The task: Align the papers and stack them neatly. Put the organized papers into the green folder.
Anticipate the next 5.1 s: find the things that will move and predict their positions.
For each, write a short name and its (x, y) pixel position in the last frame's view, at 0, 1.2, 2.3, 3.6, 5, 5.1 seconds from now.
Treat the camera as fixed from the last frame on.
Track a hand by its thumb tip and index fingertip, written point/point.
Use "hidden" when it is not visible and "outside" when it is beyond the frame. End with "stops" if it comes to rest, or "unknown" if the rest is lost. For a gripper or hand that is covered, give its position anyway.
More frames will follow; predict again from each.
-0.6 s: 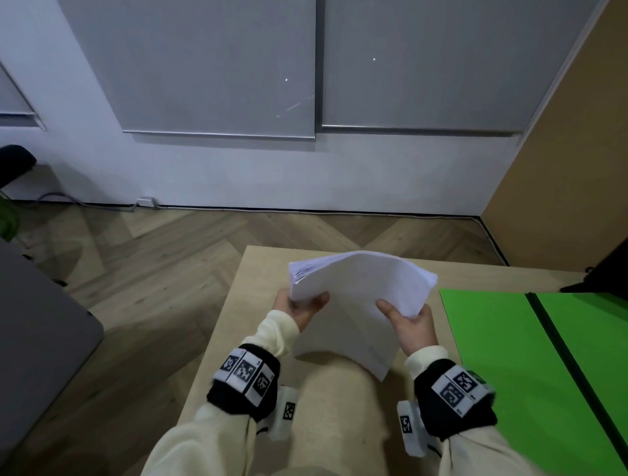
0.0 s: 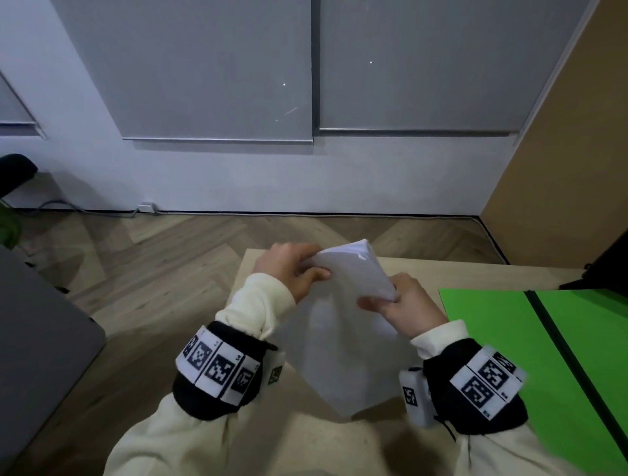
stack of white papers: (341, 329) (345, 325) (389, 314) (395, 338) (617, 397) (617, 397)
left hand: (331, 271)/(318, 267) (289, 330)/(278, 322) (358, 294)/(348, 289) (345, 351)/(345, 336) (515, 387)/(456, 374) (500, 372)/(459, 365)
right hand: (359, 302)/(377, 311) (398, 327)/(403, 324) (404, 312)/(411, 305) (418, 336)/(418, 334) outside outside

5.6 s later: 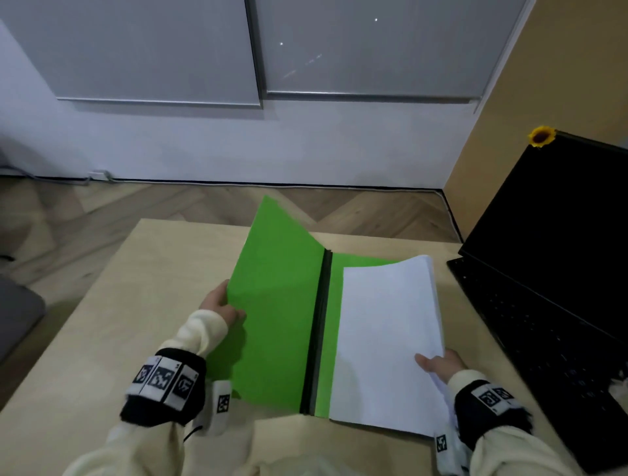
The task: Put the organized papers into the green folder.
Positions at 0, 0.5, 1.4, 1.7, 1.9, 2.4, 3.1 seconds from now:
stack of white papers: (387, 342) (332, 329) (330, 332) (351, 344) (351, 344) hidden hidden
green folder with black spine: (314, 329) (263, 323) (260, 328) (307, 333) (327, 331) (331, 336) (267, 312)
left hand: (241, 315)/(241, 286) (207, 315)/(211, 284) (236, 313)/(250, 294) (295, 337)/(307, 329) (303, 355)/(304, 346) (298, 368)/(271, 344) (223, 338)/(218, 327)
right hand: (413, 358)/(439, 354) (359, 335)/(386, 332) (365, 347)/(383, 325) (350, 274)/(342, 287) (365, 325)/(373, 316) (383, 370)/(385, 364) (315, 346)/(316, 337)

